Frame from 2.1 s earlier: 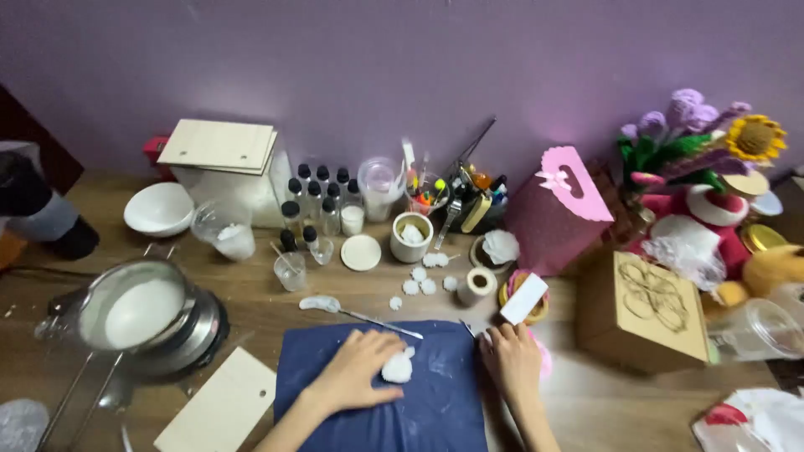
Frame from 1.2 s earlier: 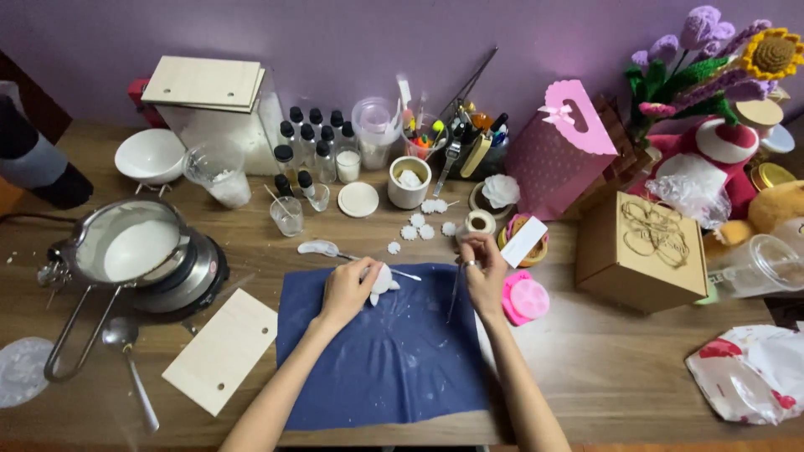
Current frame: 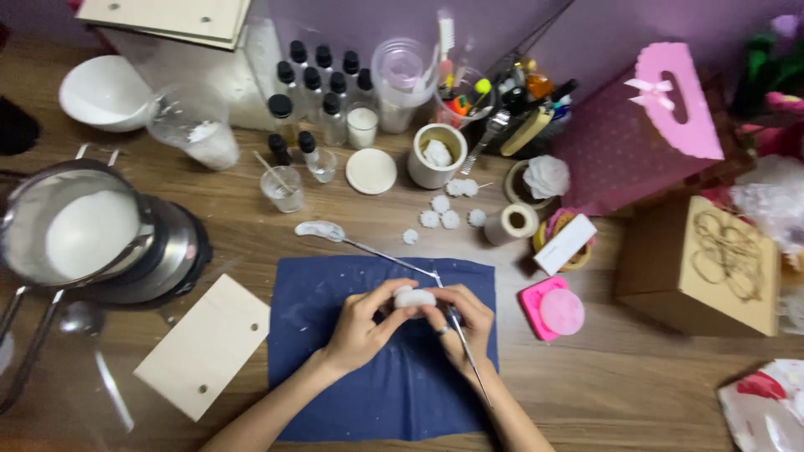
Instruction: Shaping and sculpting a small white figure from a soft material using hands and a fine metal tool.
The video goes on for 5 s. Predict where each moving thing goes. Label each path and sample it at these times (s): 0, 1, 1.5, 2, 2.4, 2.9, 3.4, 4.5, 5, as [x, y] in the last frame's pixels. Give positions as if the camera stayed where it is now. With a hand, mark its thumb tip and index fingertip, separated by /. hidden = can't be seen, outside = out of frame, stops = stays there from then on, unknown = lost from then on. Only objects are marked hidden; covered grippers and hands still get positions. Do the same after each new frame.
small white figure: [413, 299] [381, 274] [385, 284] [386, 290] [381, 289] [395, 305] [422, 295] [378, 271] [404, 307]
thin metal sculpting tool: [464, 342] [443, 330] [419, 319] [416, 319] [420, 322] [449, 324] [458, 323] [441, 314] [457, 308]
left hand: [414, 305]/[417, 285] [389, 285]/[386, 252] [401, 293]/[395, 267] [400, 296]/[397, 270] [403, 296]/[385, 249] [386, 297]/[402, 282] [394, 309]/[393, 259] [392, 285]/[381, 265] [401, 305]/[409, 288]
right hand: [423, 304]/[426, 292] [430, 307]/[429, 285] [408, 314]/[407, 306] [408, 316]/[406, 311] [410, 315]/[409, 305] [432, 301]/[426, 292] [436, 302]/[433, 299] [437, 286]/[413, 285] [429, 308]/[431, 282]

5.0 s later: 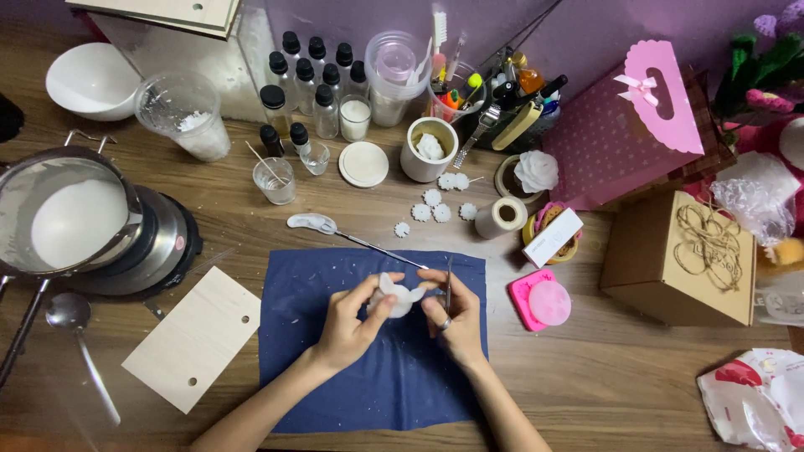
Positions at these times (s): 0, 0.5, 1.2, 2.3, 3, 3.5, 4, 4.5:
small white figure: [397, 298] [399, 301] [400, 299] [379, 337] stops
thin metal sculpting tool: [448, 299] [442, 303] [442, 302] [407, 309] [394, 327] [400, 345] [425, 313] [420, 313]
clear plastic tube: [200, 270] [200, 270] [200, 270] [222, 243] [362, 320] [382, 297] [401, 275] [400, 279]
left hand: [394, 295]/[402, 278] [393, 294]/[402, 289] [383, 311]/[378, 267] [198, 272]/[209, 253] [345, 338]/[348, 334] [293, 342]/[288, 323] [184, 278]/[16, 301] [185, 280]/[10, 301]
right hand: [421, 299]/[423, 273] [409, 303]/[414, 293] [418, 291]/[419, 297] [388, 315]/[400, 324] [386, 333]/[374, 322] [371, 343]/[373, 339] [405, 312]/[408, 314] [401, 313]/[408, 316]

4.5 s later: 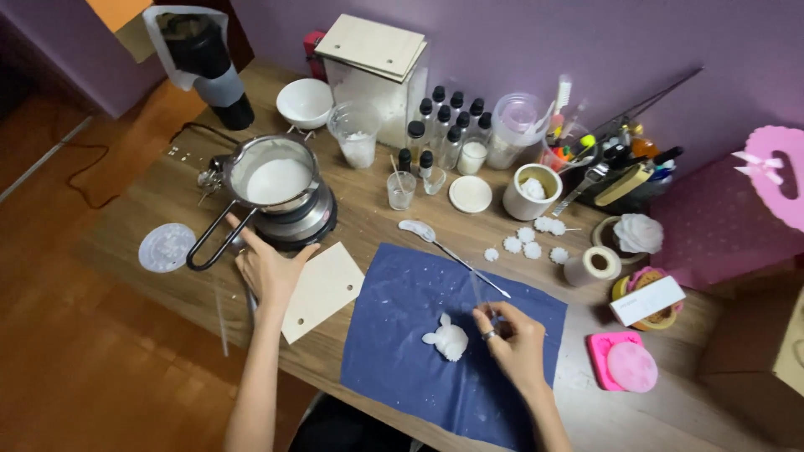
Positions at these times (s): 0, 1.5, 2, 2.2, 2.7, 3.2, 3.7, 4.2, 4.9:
thin metal sculpting tool: [491, 319] [496, 315] [501, 316] [501, 312] [508, 314] [523, 320] [667, 307] [646, 256] [646, 254]
clear plastic tube: [479, 290] [474, 281] [482, 295] [476, 287] [492, 288] [490, 287] [479, 275] [468, 271] [468, 274]
roll of white labels: [593, 266] [593, 266] [593, 266] [593, 266] [593, 266] [593, 266] [590, 263] [589, 206] [585, 211]
left hand: [317, 243]/[225, 219] [321, 288]/[294, 262] [482, 286]/[477, 290] [469, 281]/[459, 288] [477, 294]/[465, 301] [474, 286]/[476, 290] [469, 279]/[472, 281] [462, 280]/[467, 280] [462, 281]/[470, 280]
right hand: [475, 313]/[480, 319] [485, 307]/[488, 298] [485, 305]/[488, 301] [490, 302]/[488, 299] [498, 302]/[500, 297] [517, 294]/[533, 285] [584, 267]/[612, 251] [577, 213]/[609, 195] [582, 217]/[603, 206]

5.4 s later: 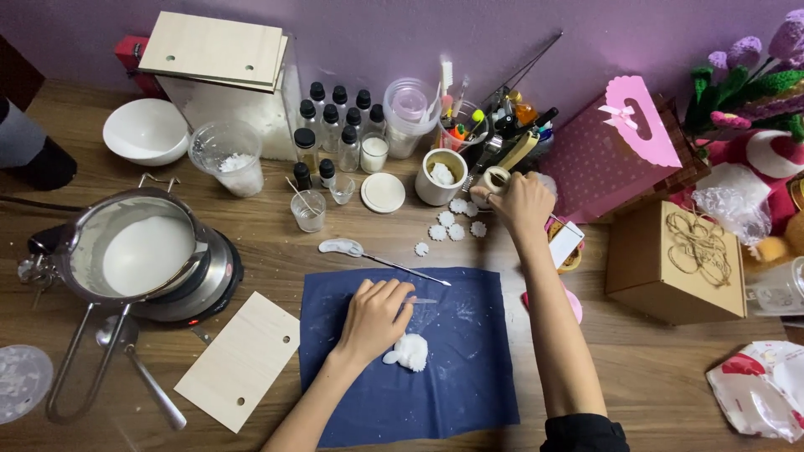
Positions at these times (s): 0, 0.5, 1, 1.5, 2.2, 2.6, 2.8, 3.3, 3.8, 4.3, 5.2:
thin metal sculpting tool: [550, 217] [552, 221] [548, 222] [468, 333] [443, 283] [468, 325] stops
clear plastic tube: [423, 300] [426, 302] [426, 319] [436, 313] [454, 302] stops
roll of white labels: [491, 185] [493, 186] [495, 185] [432, 303] [393, 265] [438, 309] [441, 317] [438, 310] [436, 309] [428, 308] [438, 303]
left hand: [408, 298]/[413, 293] [409, 299]/[414, 293] [428, 323]/[417, 296] [420, 318]/[397, 274] [383, 275]/[354, 244] [420, 322]/[398, 274] [427, 333]/[397, 277] [427, 331]/[413, 289] [425, 322]/[396, 265] [420, 315]/[394, 255] [429, 326]/[415, 281]
right hand: [484, 197]/[511, 188] [489, 198]/[514, 194] [478, 192]/[512, 186] [430, 329]/[442, 291] [444, 299]/[447, 283] [430, 336]/[449, 289] [431, 339]/[451, 303] [445, 354]/[443, 286] [429, 332]/[445, 301] [437, 321]/[424, 313] [446, 316]/[438, 278]

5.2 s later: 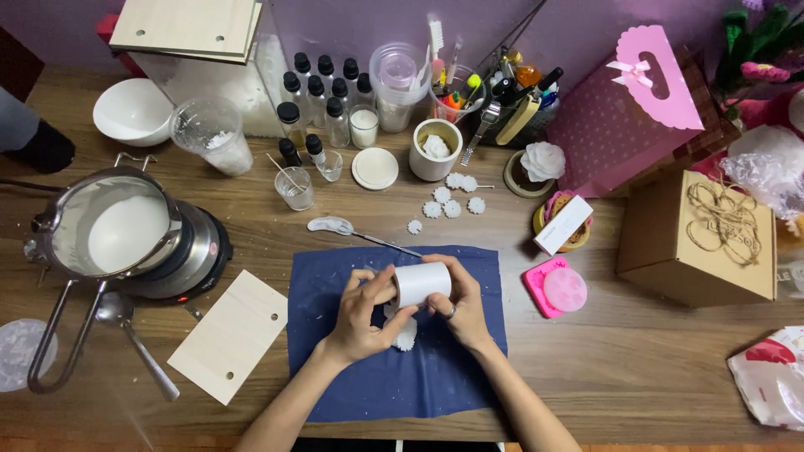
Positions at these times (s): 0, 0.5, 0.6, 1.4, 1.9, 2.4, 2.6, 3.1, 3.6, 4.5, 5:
roll of white labels: [422, 282] [419, 277] [420, 278] [416, 279] [413, 279] [416, 284] [415, 286] [415, 290] [385, 297] [417, 285] [420, 292]
left hand: [412, 306]/[394, 259] [408, 302]/[370, 243] [410, 303]/[375, 245] [406, 304]/[432, 291] [404, 306]/[434, 298] [403, 305]/[433, 294] [410, 305]/[433, 291] [413, 306]/[422, 282] [399, 294]/[371, 250] [408, 304]/[360, 242] [418, 321]/[365, 253]
right hand: [428, 295]/[425, 257] [415, 300]/[433, 248] [418, 299]/[433, 249] [415, 309]/[423, 287] [420, 303]/[427, 294] [419, 302]/[423, 289] [416, 302]/[421, 292] [423, 297]/[426, 297] [493, 306]/[495, 294] [423, 302]/[480, 242] [431, 301]/[482, 248]

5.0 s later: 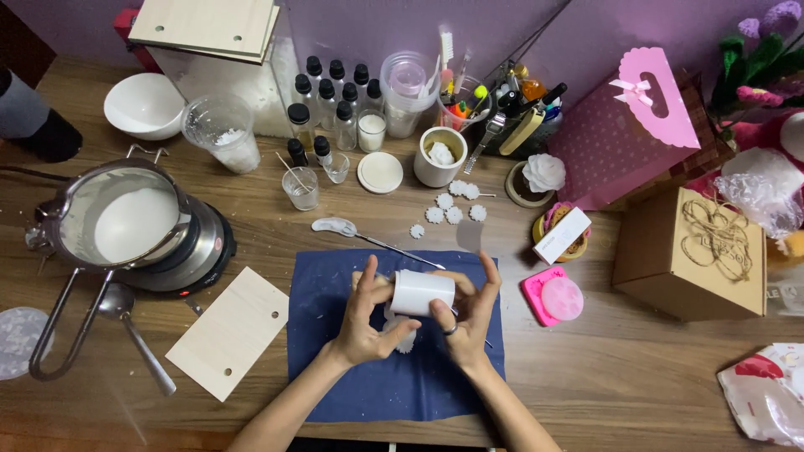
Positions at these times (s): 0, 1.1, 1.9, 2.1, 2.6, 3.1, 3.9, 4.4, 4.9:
roll of white labels: [423, 294] [415, 294] [393, 282] [399, 284] [400, 289] [401, 292] [405, 296] [408, 300] [419, 297]
white sticker label: [470, 235] [454, 274] [427, 288] [430, 294] [430, 287] [429, 288] [427, 285] [434, 291] [433, 295]
left hand: [421, 322]/[372, 252] [403, 300]/[357, 239] [389, 288]/[369, 253] [389, 295]/[369, 260] [399, 304]/[386, 274] [404, 310]/[405, 289] [408, 312]/[426, 308] [411, 320]/[426, 321] [414, 315]/[397, 286]
right hand: [435, 303]/[485, 252] [405, 315]/[454, 291] [453, 295]/[456, 289] [450, 293]/[446, 280] [447, 280]/[446, 272] [436, 279]/[445, 272] [414, 307]/[431, 267] [422, 309]/[395, 279] [416, 303]/[413, 275]

